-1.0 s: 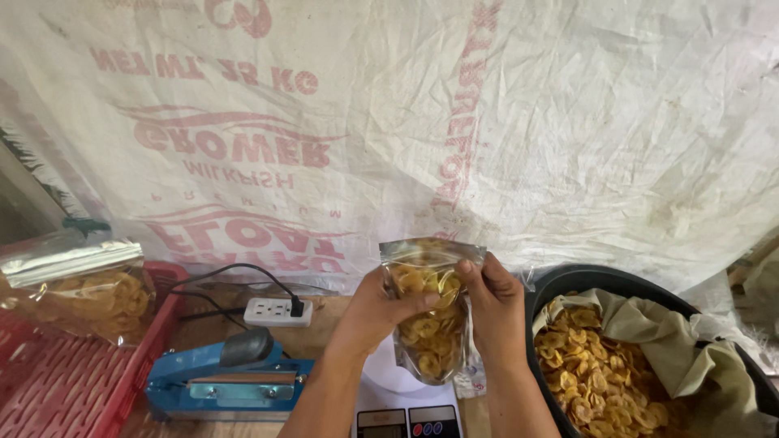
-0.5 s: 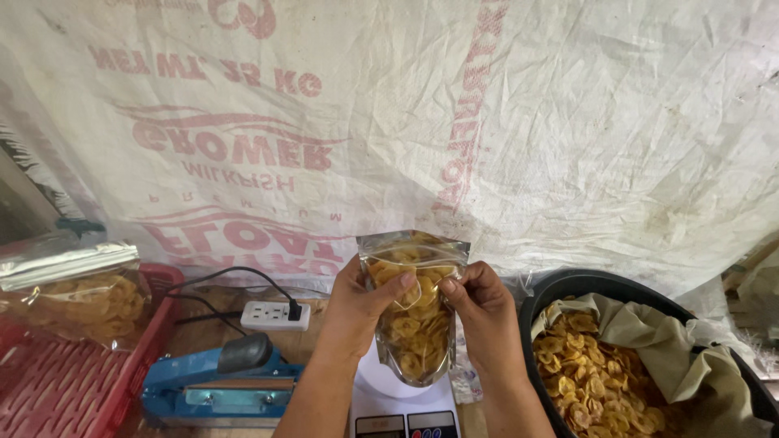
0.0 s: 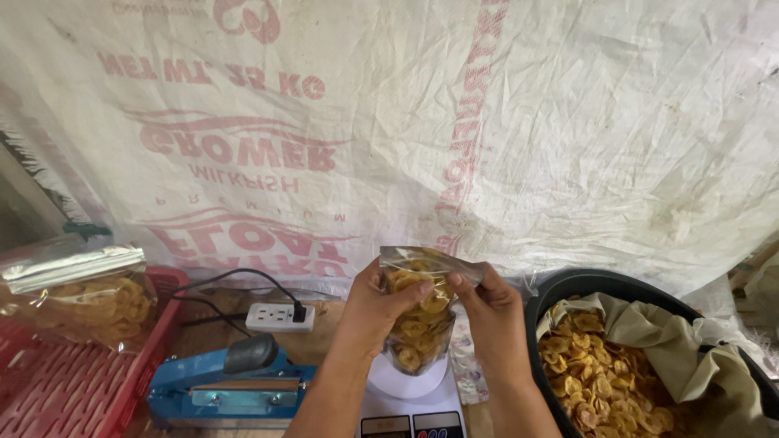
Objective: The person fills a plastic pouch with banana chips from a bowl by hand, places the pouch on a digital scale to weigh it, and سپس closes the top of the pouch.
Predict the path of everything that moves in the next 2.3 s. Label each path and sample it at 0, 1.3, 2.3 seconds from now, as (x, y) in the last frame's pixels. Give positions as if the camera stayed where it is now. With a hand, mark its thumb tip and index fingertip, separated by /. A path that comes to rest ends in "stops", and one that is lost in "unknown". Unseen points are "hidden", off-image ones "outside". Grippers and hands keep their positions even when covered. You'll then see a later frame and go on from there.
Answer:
clear pouch of banana chips: (420, 309) (428, 333) (442, 333)
left hand: (428, 285)/(421, 262) (430, 294)/(428, 291) (424, 289)/(425, 286)
right hand: (453, 275)/(447, 270) (454, 295)/(449, 290) (466, 287)/(462, 282)

